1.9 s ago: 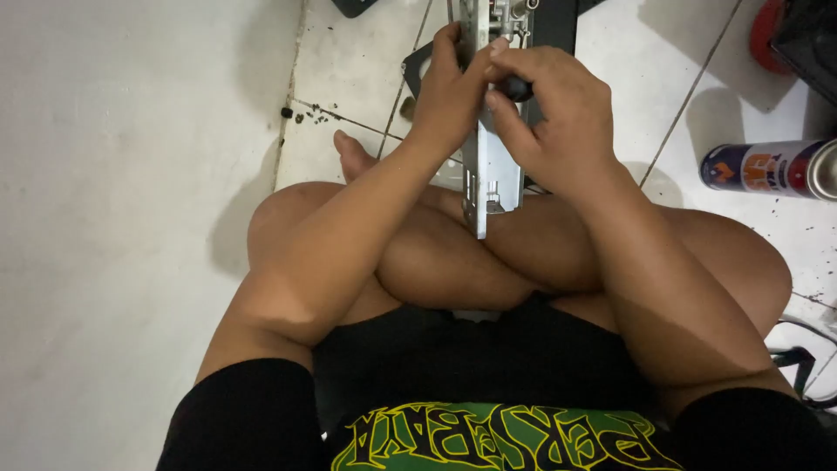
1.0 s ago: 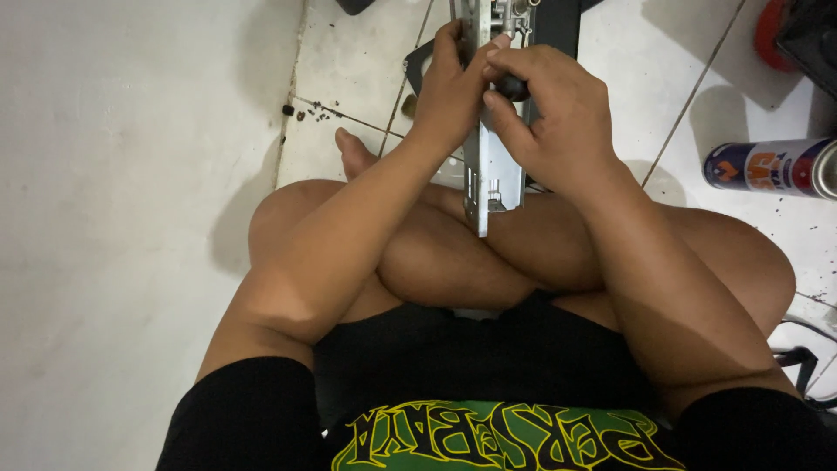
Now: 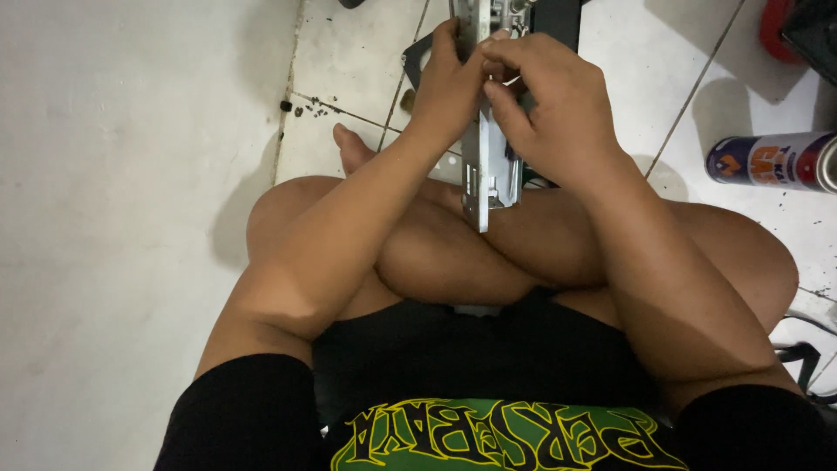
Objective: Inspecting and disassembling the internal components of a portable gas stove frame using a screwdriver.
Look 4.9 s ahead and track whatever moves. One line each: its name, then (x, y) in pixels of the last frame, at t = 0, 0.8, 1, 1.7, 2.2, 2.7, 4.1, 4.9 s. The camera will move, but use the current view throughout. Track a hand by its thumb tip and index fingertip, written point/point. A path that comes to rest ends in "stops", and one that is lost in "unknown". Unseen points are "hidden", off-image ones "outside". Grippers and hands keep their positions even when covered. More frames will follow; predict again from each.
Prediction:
silver metal stove bracket with gas valve: (492, 109) (469, 84) (469, 85) (465, 80) (456, 59) (472, 66) (477, 79) (465, 77)
black-handled screwdriver: (513, 86) (504, 126) (486, 146) (485, 132) (473, 104) (484, 122) (500, 141) (520, 87)
left hand: (493, 42)/(457, 22) (404, 4)/outside (403, 11)/(427, 11) (380, 3)/outside (380, 9)/outside (440, 28)/outside (431, 26)/outside (398, 11)/(415, 10)
right hand: (492, 91)/(482, 46) (552, 98)/(535, 57) (538, 124)/(504, 95) (518, 147)/(506, 123) (633, 9)/outside (460, 139)/(485, 105) (506, 160)/(477, 131) (517, 98)/(521, 53)

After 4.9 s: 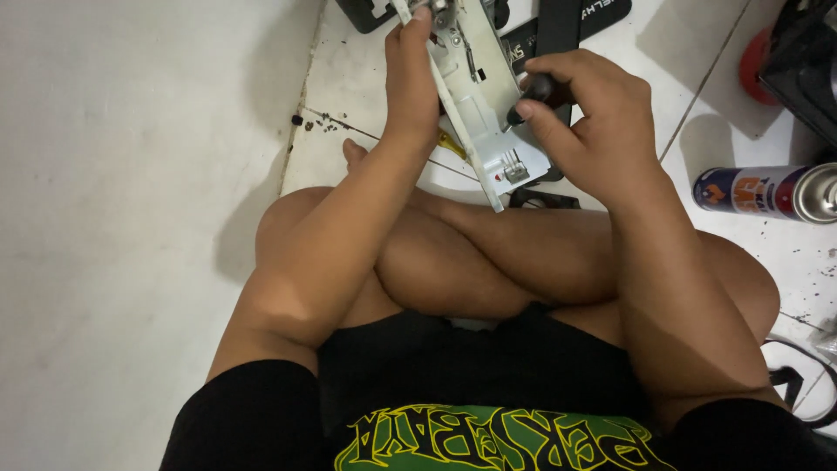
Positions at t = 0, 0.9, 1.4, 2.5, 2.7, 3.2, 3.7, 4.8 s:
silver metal stove bracket with gas valve: (473, 89) (477, 93) (479, 94) (487, 101) (491, 103) (493, 109) (496, 114) (492, 120)
black-handled screwdriver: (528, 99) (526, 99) (530, 98) (551, 70) (547, 70) (546, 71) (533, 82) (513, 92)
left hand: (413, 23)/(426, 24) (420, 23)/(430, 19) (426, 23)/(431, 19) (449, 33)/(436, 20) (458, 36)/(446, 21) (472, 42)/(452, 23) (485, 50)/(457, 24) (502, 60)/(464, 33)
right hand: (525, 110)/(531, 68) (517, 109)/(526, 68) (521, 108)/(529, 69) (547, 80)/(558, 43) (544, 79)/(555, 42) (539, 81)/(553, 43) (521, 97)/(530, 54) (506, 112)/(506, 67)

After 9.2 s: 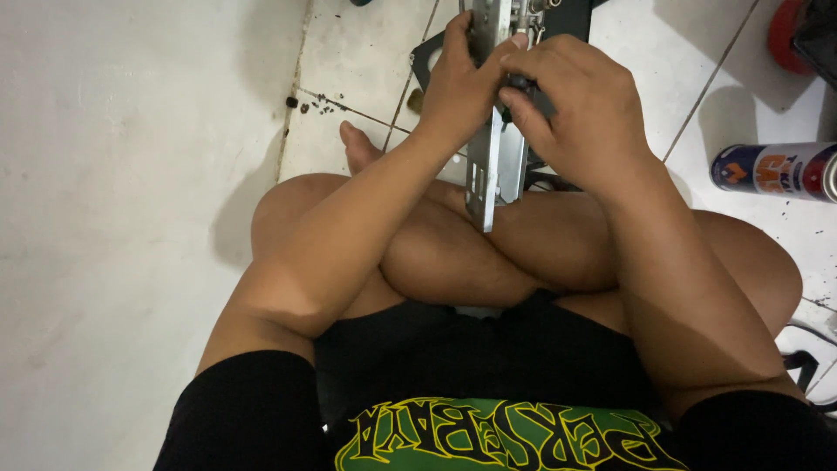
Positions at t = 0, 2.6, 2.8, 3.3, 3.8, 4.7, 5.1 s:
silver metal stove bracket with gas valve: (497, 110) (509, 85) (509, 70) (518, 46) (513, 33) (461, 97) (492, 134)
black-handled screwdriver: (515, 89) hidden (667, 305) (714, 133) outside outside outside
left hand: (516, 45)/(471, 16) (488, 15)/outside (485, 1)/outside outside outside (380, 32)/(420, 18) (384, 79)/(450, 31)
right hand: (509, 97)/(505, 58) outside/(810, 366) (713, 307)/(681, 279) (729, 154)/outside (833, 22)/outside outside outside

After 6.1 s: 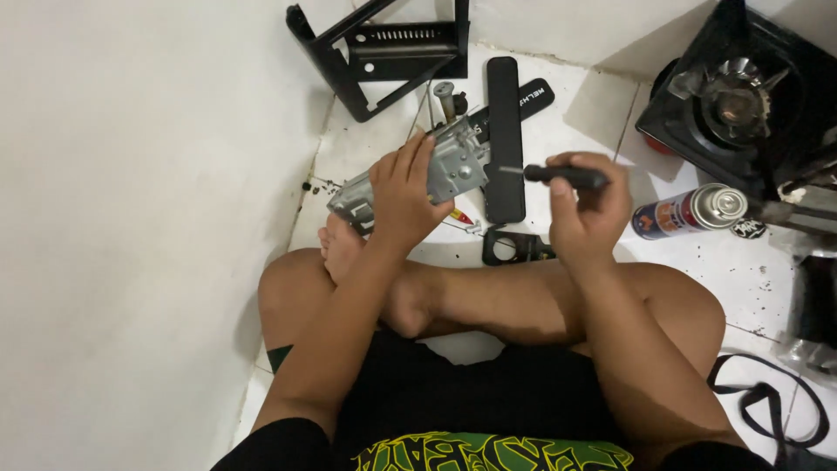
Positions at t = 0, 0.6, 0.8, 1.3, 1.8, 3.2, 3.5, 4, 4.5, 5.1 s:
silver metal stove bracket with gas valve: (412, 177) (409, 188) (406, 188) (405, 192) (404, 192) (438, 159) (445, 162) stops
black-handled screwdriver: (552, 174) (508, 167) (506, 168) (501, 169) (502, 170) (570, 171) (529, 185) (520, 181) (500, 179) (500, 179)
left hand: (448, 193)/(434, 134) (445, 198)/(443, 141) (448, 202)/(444, 141) (445, 208)/(446, 148) (445, 207)/(445, 146) (454, 198)/(432, 149) (454, 193)/(441, 145) (453, 196)/(449, 149) (456, 198)/(467, 159) (465, 200)/(467, 163)
right hand: (557, 176)/(577, 163) (508, 175)/(520, 157) (506, 174)/(518, 158) (496, 174)/(502, 158) (494, 173)/(504, 156) (576, 185)/(611, 163) (533, 195)/(561, 171) (522, 184)/(542, 160) (489, 185)/(509, 159) (494, 188)/(520, 155)

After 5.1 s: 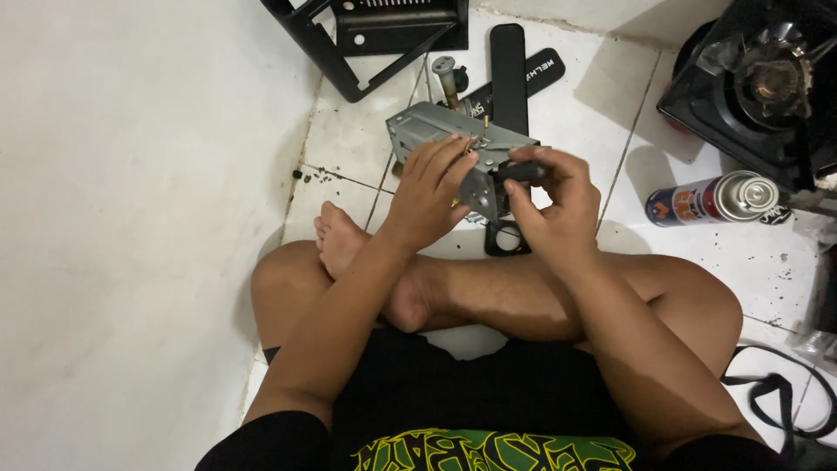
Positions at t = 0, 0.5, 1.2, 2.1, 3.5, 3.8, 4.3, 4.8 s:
right hand: (509, 181)/(539, 146) (503, 180)/(525, 138) (498, 184)/(517, 146) (508, 182)/(523, 139) (508, 180)/(529, 141) (508, 183)/(523, 147) (511, 175)/(520, 150) (504, 182)/(528, 148)

